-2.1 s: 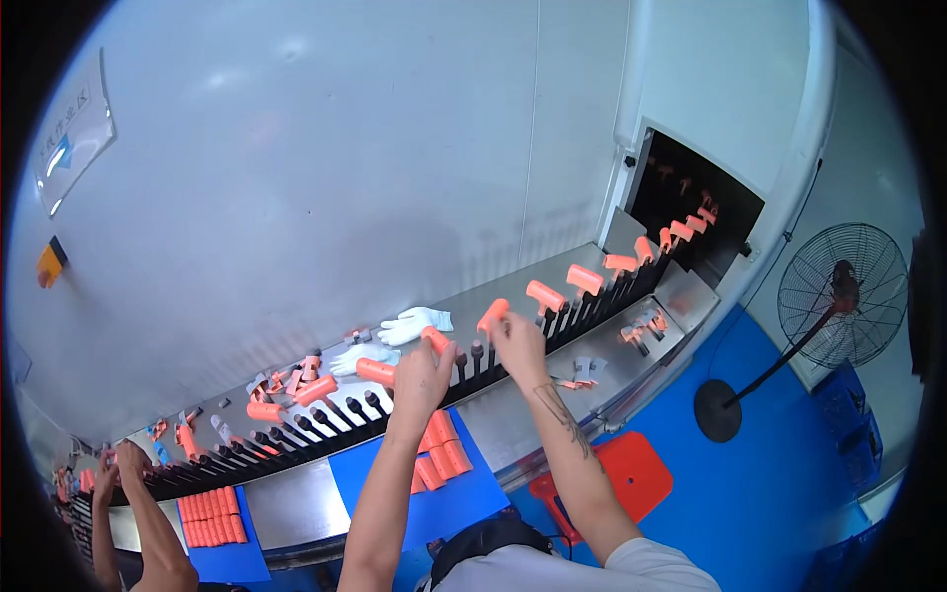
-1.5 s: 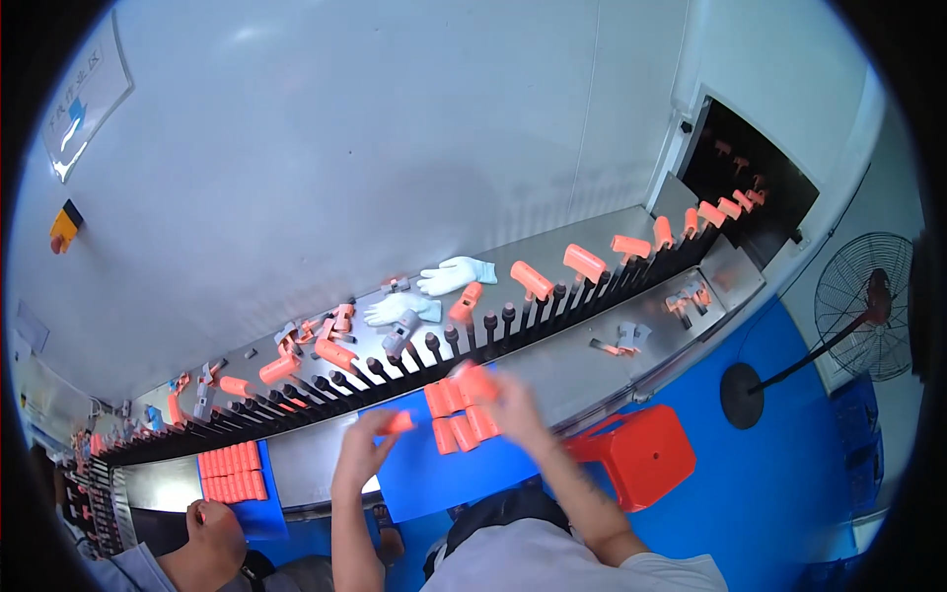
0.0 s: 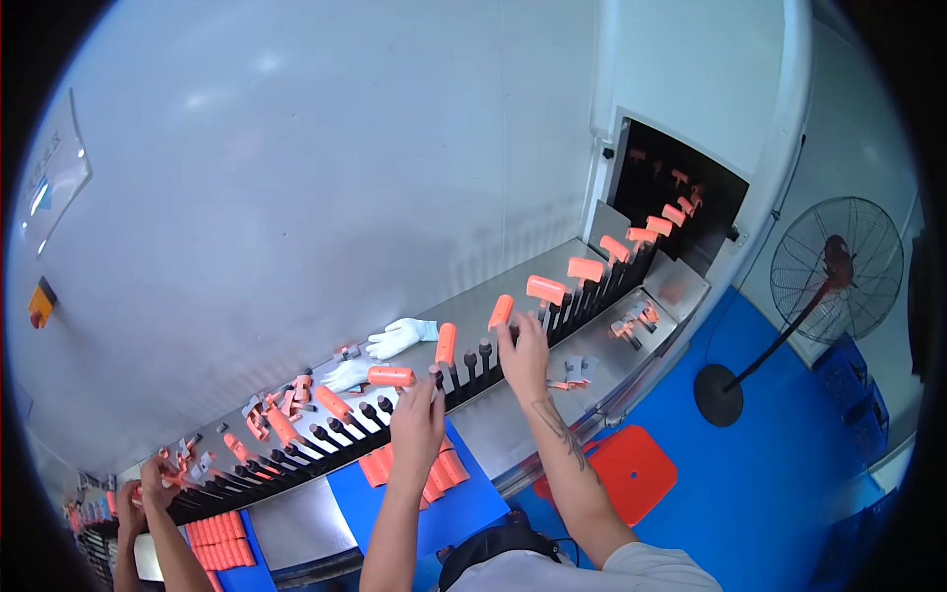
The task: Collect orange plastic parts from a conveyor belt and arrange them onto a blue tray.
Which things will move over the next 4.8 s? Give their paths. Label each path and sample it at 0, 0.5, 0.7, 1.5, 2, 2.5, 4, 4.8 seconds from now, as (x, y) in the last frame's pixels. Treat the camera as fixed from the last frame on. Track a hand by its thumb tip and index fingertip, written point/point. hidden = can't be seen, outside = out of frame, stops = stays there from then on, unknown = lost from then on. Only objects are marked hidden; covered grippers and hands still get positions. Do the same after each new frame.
orange plastic part: (445, 343) (419, 332) (438, 437) (522, 431) (563, 398) hidden (582, 385) (582, 385)
orange plastic part: (500, 312) (507, 290) (529, 366) (543, 421) (626, 361) stops
orange plastic part: hidden hidden (618, 237) (618, 237) (618, 237) (644, 224) (714, 291) (629, 386)
orange plastic part: hidden hidden (643, 225) (643, 225) (643, 225) (663, 214) (721, 282) (636, 379)
left hand: (441, 401)/(431, 386) (431, 347)/(421, 351) (441, 447)/(423, 423) (541, 446)/(506, 428) (579, 412)/(541, 395) (634, 242)/(631, 224) (711, 307)/(711, 293) (690, 188)/(684, 188)
right hand: (503, 325)/(514, 317) (511, 304)/(513, 304) (527, 381)/(525, 361) (558, 437)/(556, 411) (609, 385)/(612, 337) (665, 222)/(663, 213) (718, 293)/(715, 287) (700, 186)/(697, 185)

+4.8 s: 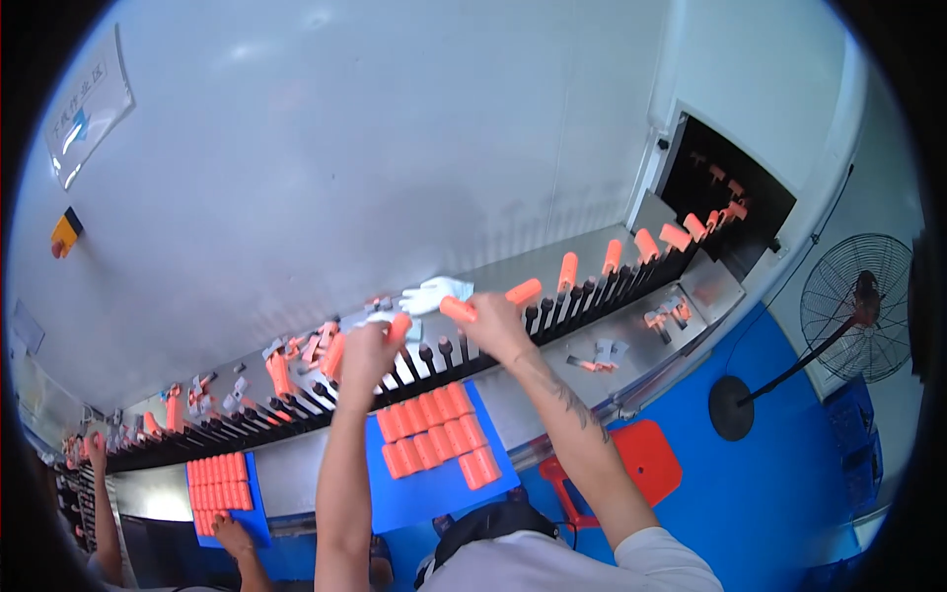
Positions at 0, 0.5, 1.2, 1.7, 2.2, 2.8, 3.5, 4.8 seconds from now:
orange plastic part: (398, 329) (479, 480) (564, 426) (736, 312) stops
orange plastic part: (459, 309) (501, 467) (742, 306) stops
orange plastic part: hidden hidden (639, 238) (573, 250) (553, 307) (604, 415) (736, 310) (736, 310)
orange plastic part: hidden hidden (672, 228) (607, 242) (622, 263) (614, 410) (735, 309) (735, 309)
orange plastic part: hidden hidden hidden hidden hidden (688, 215) (676, 226) (676, 295)
orange plastic part: hidden hidden hidden hidden hidden (711, 206) (699, 217) (673, 291)
left hand: (388, 336)/(378, 334) (476, 494)/(491, 477) (573, 386)/(572, 371) (587, 259)/(579, 255) (606, 292)/(593, 281) (657, 385)/(649, 372) (717, 232)/(714, 217) (700, 283)/(697, 269)
right hand: (456, 316)/(464, 307) (508, 481)/(509, 469) (643, 316)/(639, 306) (633, 247)/(629, 241) (666, 254)/(661, 257) (673, 374)/(673, 364) (723, 210)/(723, 210) (711, 272)/(708, 266)

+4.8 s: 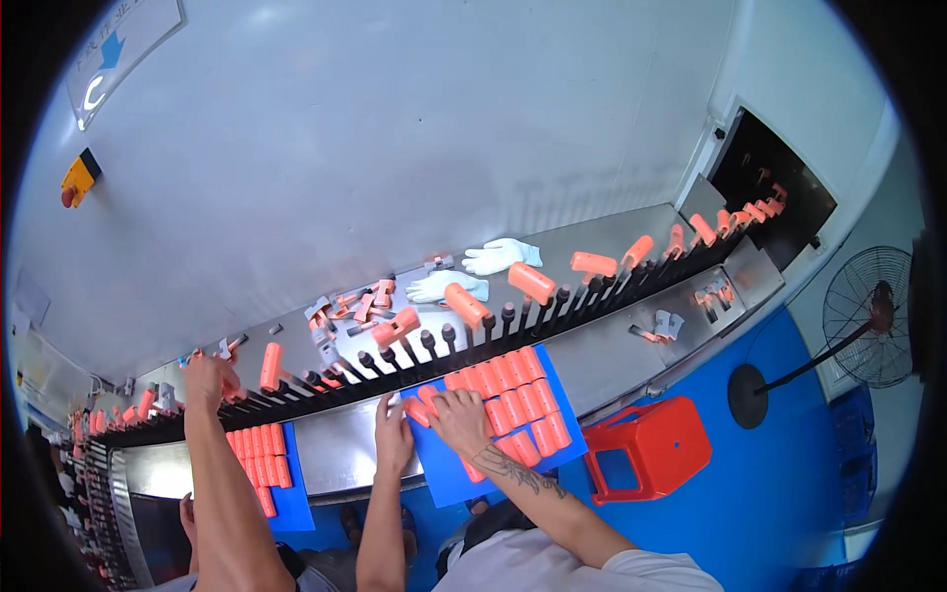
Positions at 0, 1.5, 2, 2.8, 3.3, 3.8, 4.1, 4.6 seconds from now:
orange plastic part: (419, 411) (508, 361) stops
orange plastic part: (434, 400) (528, 353) stops
orange plastic part: hidden (469, 264) (544, 414) (565, 382) stops
orange plastic part: hidden (625, 216) (594, 431) (586, 370) stops
orange plastic part: hidden hidden hidden (685, 146) (651, 123) (753, 363) (756, 386) (774, 351)
orange plastic part: hidden hidden hidden (734, 136) (699, 126) (754, 156) (754, 378) (766, 347)
left hand: (409, 422)/(410, 401) (555, 255)/(529, 274) (579, 422)/(596, 394) (589, 374)/(555, 342) (684, 112)/(667, 107) (771, 371)/(771, 335) (773, 401)/(776, 371) (777, 363)/(782, 340)
right hand: (434, 411)/(436, 400) (686, 231)/(675, 218) (660, 428)/(662, 405) (697, 330)/(695, 316) (731, 118)/(728, 116) (807, 145)/(787, 133) (806, 371)/(804, 357) (812, 343)/(814, 330)

